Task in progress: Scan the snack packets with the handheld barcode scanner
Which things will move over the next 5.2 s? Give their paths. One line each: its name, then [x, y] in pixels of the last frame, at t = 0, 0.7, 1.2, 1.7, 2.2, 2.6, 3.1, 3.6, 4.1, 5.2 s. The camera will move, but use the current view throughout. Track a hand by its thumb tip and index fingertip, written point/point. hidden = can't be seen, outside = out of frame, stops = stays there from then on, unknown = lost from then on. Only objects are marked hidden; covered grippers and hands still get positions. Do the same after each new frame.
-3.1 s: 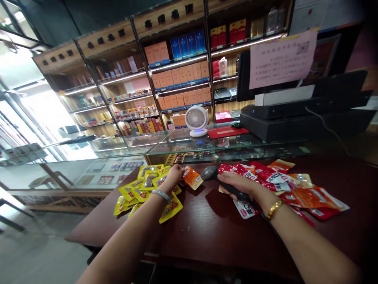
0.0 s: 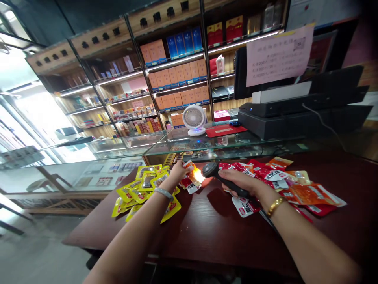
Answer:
black handheld barcode scanner: [220, 176] [206, 186] [208, 201] [254, 209] [264, 208] [264, 206] [229, 204] [221, 214] [254, 221] [250, 216]
orange snack packet: [197, 177] [185, 181] [181, 179] stops
red snack packet: hidden hidden hidden [240, 200] [240, 200] [237, 201] [205, 192] [190, 192] stops
right hand: [218, 171]/[222, 180] [206, 183]/[209, 189] [207, 205]/[209, 203] [252, 212]/[249, 212] [262, 210]/[260, 214] [261, 209]/[258, 213] [230, 206]/[229, 215] [222, 215]/[217, 217] [256, 223]/[251, 225] [251, 215]/[246, 218]

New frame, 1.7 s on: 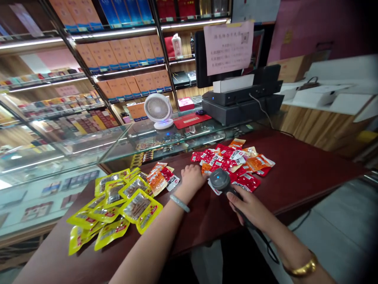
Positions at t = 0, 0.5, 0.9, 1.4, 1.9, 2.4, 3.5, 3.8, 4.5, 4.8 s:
black handheld barcode scanner: [227, 189] [234, 186] [233, 184] [209, 192] [203, 203] [229, 199] [225, 196] [217, 200] [217, 206] [224, 205]
red snack packet: [214, 185] [214, 185] [214, 187] [186, 188] [171, 192] stops
red snack packet: hidden hidden hidden hidden hidden hidden [202, 174] [196, 171] [166, 187] [168, 192]
left hand: [209, 174]/[200, 172] [214, 177]/[203, 173] [213, 181]/[204, 176] [191, 198]/[183, 192] [172, 203]/[163, 196] [206, 182]/[199, 180] [200, 177]/[193, 174] [192, 176]/[190, 177] [159, 183]/[154, 184] [200, 180]/[196, 172]
right hand: [226, 193]/[223, 192] [233, 188]/[231, 191] [233, 188]/[230, 191] [210, 194]/[209, 201] [204, 205]/[200, 207] [231, 201]/[226, 202] [226, 196]/[222, 198] [218, 200]/[214, 203] [219, 209]/[212, 206] [227, 208]/[219, 205]

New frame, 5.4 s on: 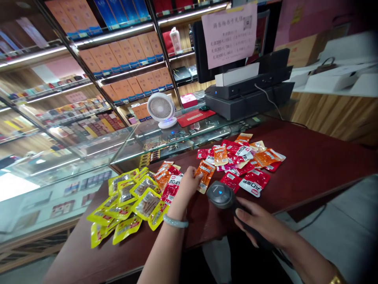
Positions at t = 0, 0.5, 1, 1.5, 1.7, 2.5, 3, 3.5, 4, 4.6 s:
black handheld barcode scanner: [230, 204] [220, 208] [247, 200] [246, 197] [236, 197] [217, 187] [246, 179] [236, 181] [213, 185] [213, 178]
orange snack packet: [204, 175] [182, 181] [171, 185] [171, 185] [171, 185] hidden hidden hidden hidden hidden
red snack packet: [231, 182] [231, 182] [231, 182] [217, 186] [206, 190] [182, 180] [167, 187] stops
orange snack packet: [221, 155] [221, 155] [221, 155] [221, 155] [221, 155] [221, 155] [221, 155] [210, 155] [186, 162] [164, 173]
left hand: [201, 174]/[197, 173] [181, 180]/[176, 179] [216, 185]/[211, 181] [215, 193]/[206, 185] [211, 195]/[201, 187] [187, 178]/[178, 170] [223, 157]/[212, 156] [206, 159]/[204, 160] [182, 165]/[181, 166] [190, 159]/[187, 155]
right hand: [234, 209]/[225, 204] [223, 214]/[214, 206] [249, 204]/[240, 199] [249, 201]/[241, 198] [237, 199]/[230, 196] [219, 190]/[215, 191] [249, 180]/[245, 185] [239, 181]/[236, 187] [214, 185]/[212, 190] [214, 179]/[211, 182]

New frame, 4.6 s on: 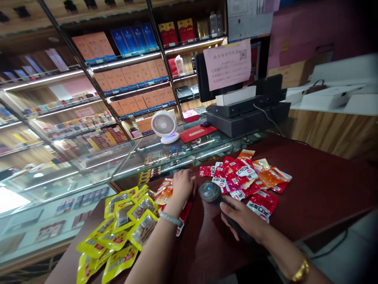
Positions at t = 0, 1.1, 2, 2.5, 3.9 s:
black handheld barcode scanner: [219, 201] [203, 214] [238, 203] [228, 198] [256, 206]
red snack packet: [207, 171] [184, 187] [180, 183] stops
red snack packet: [220, 175] [220, 175] [220, 175] [207, 188] [169, 194]
left hand: [193, 178]/[190, 173] [186, 179]/[184, 180] [219, 179]/[211, 176] [210, 197]/[201, 189] [227, 191]/[218, 182]
right hand: [219, 203]/[216, 206] [204, 214]/[204, 220] [239, 203]/[237, 209] [230, 197]/[227, 204] [260, 206]/[255, 214]

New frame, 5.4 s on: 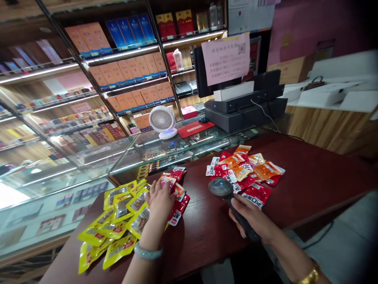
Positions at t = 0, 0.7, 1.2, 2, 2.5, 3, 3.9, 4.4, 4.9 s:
black handheld barcode scanner: [229, 198] [237, 193] [227, 196] [236, 198] [247, 199] [229, 205] [239, 190] [248, 186] [235, 195]
pink snack packet: [168, 185] [162, 190] stops
red snack packet: [217, 170] [216, 171] [203, 185] [170, 198] stops
red snack packet: hidden hidden hidden [216, 182] [217, 180] [207, 176] [186, 178] stops
orange snack packet: [232, 161] [232, 161] [232, 161] [232, 161] [232, 161] [232, 161] [232, 161] [231, 158] [213, 170]
left hand: [176, 192]/[171, 182] [214, 180]/[204, 171] [204, 193]/[194, 181] [202, 187]/[197, 175] [217, 180]/[211, 175] [201, 178]/[200, 176] [214, 168]/[211, 164] [225, 164]/[219, 162] [204, 170]/[204, 170]
right hand: [230, 198]/[227, 203] [240, 191]/[233, 197] [228, 196]/[224, 201] [237, 198]/[234, 204] [249, 198]/[247, 207] [230, 205]/[227, 208] [241, 188]/[237, 195] [250, 184]/[246, 193] [236, 194]/[230, 197]

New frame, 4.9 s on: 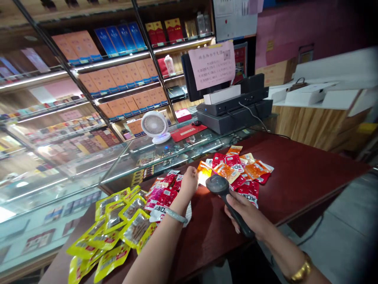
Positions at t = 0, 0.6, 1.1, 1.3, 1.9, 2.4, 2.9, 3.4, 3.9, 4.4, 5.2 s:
black handheld barcode scanner: [225, 196] [219, 200] [236, 199] [241, 198] [234, 194] [220, 200] [226, 195] [227, 195] [221, 195] [222, 203] [251, 200]
orange snack packet: [204, 173] [185, 183] [194, 183] stops
orange snack packet: [227, 172] [227, 172] [227, 172] [227, 169] [204, 176] [191, 191] stops
red snack packet: hidden [213, 162] [213, 162] [213, 162] [213, 162] [213, 162] [213, 162] [208, 167] [196, 183] [184, 185] [184, 183]
red snack packet: hidden hidden hidden hidden hidden [234, 185] [234, 185] [234, 185] [234, 185] [234, 185] [223, 192]
left hand: [198, 173]/[197, 173] [179, 183]/[179, 179] [223, 173]/[212, 168] [224, 176]/[213, 168] [198, 178]/[196, 177] [173, 182]/[173, 185] [208, 168]/[205, 161] [207, 176]/[201, 165] [191, 192]/[190, 179] [176, 189]/[177, 177] [222, 196]/[215, 186]
right hand: [226, 195]/[221, 198] [219, 201]/[217, 205] [238, 200]/[234, 201] [243, 199]/[238, 201] [235, 195]/[233, 200] [220, 201]/[219, 202] [227, 196]/[223, 200] [228, 195]/[224, 200] [220, 196]/[218, 202] [222, 204]/[219, 205] [252, 202]/[246, 201]

